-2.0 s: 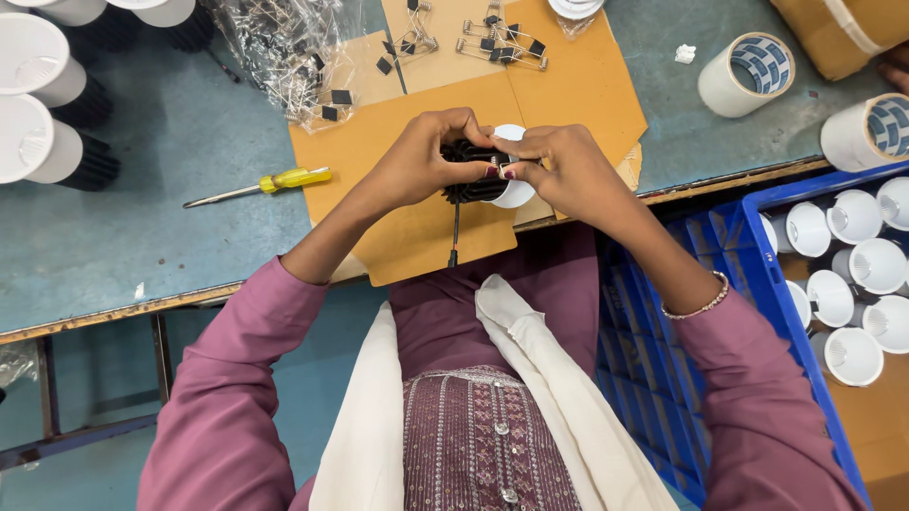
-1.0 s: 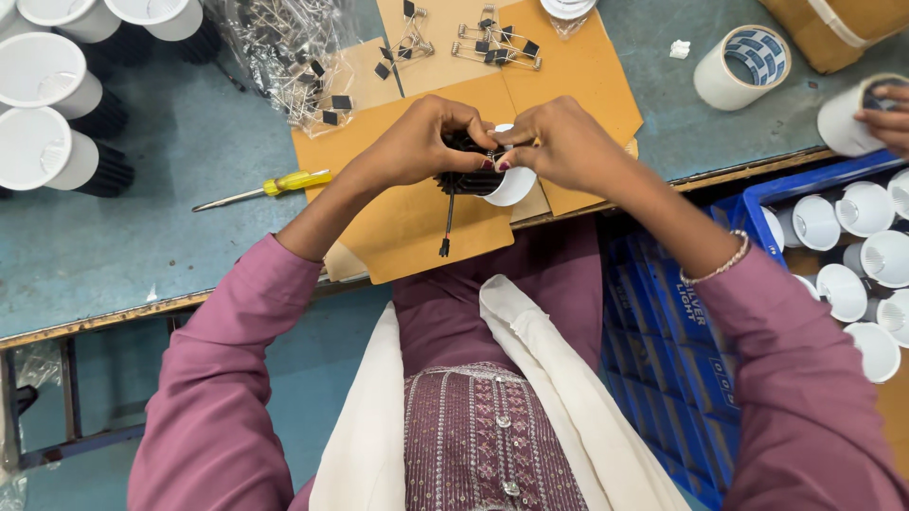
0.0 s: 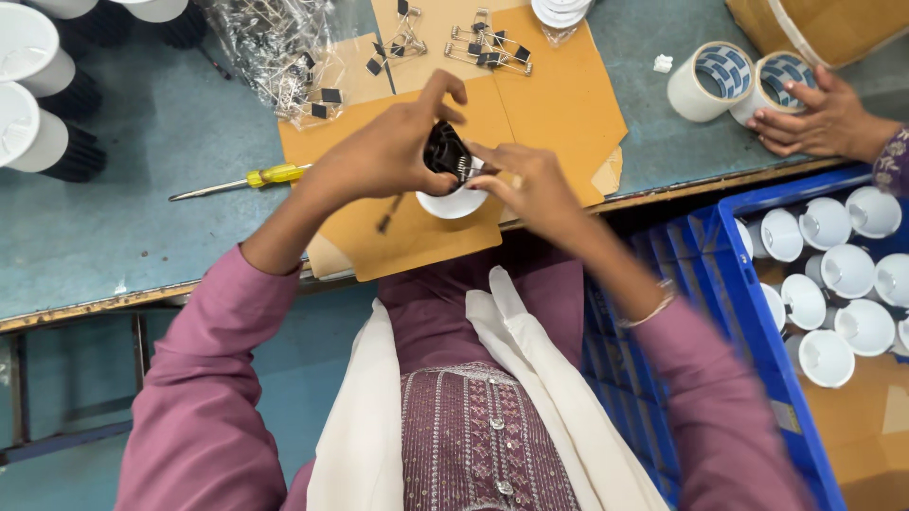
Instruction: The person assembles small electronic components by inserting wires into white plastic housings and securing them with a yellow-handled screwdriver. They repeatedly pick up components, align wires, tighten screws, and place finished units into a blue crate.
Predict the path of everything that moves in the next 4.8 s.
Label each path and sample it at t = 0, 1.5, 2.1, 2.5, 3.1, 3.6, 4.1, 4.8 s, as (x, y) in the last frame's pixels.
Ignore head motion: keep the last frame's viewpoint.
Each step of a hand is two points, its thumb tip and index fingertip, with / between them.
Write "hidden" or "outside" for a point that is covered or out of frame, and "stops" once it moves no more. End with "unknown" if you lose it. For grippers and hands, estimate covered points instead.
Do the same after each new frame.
white lamp housing with black finned base: (450, 168) (412, 198) (433, 204) (407, 206) (409, 197) (413, 196) (414, 194) (583, 120)
yellow-handled screwdriver: (247, 180) (383, 136) (435, 168) (454, 171) (460, 147) (468, 150) (468, 151) (392, 179)
metal spring clip with black tip: (466, 168) (434, 217) hidden hidden hidden hidden hidden hidden
left hand: (452, 183)/(455, 100) (359, 89)/(415, 129) (445, 99)/(467, 150) (498, 153)/(470, 182) (470, 84)/(466, 153) (471, 94)/(475, 152) (472, 108)/(474, 163) (458, 214)/(424, 200)
right hand: (473, 188)/(467, 143) (437, 218)/(442, 219) (442, 229)/(447, 229) (449, 243)/(451, 232) (454, 220)/(458, 233) (452, 224)/(455, 222) (446, 233)/(457, 221) (621, 127)/(581, 110)

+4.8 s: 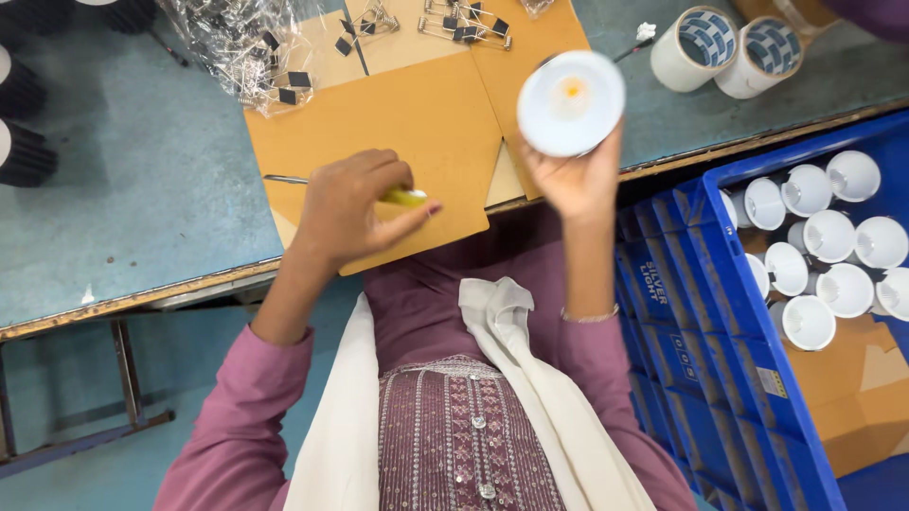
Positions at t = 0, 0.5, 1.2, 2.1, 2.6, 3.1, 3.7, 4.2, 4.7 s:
white lamp housing with black finned base: (571, 106) outside (627, 19) stops
yellow-handled screwdriver: (355, 189) (338, 178) (319, 186) (643, 110) stops
white lamp housing with black finned base: (17, 152) (17, 152) hidden (392, 187) (399, 198) (395, 193) (410, 196) stops
metal spring clip with black tip: hidden hidden hidden hidden hidden (435, 20) (432, 121) (449, 207) (452, 211)
left hand: (439, 210)/(403, 195) (380, 176)/(358, 145) unknown
right hand: (610, 111)/(569, 93) (655, 31)/(619, 18) (366, 193)/(358, 169) (453, 62)/(453, 36) (445, 51)/(448, 35) (439, 48)/(445, 42) (453, 134)/(445, 135) (459, 210)/(459, 195) (466, 210)/(458, 202)

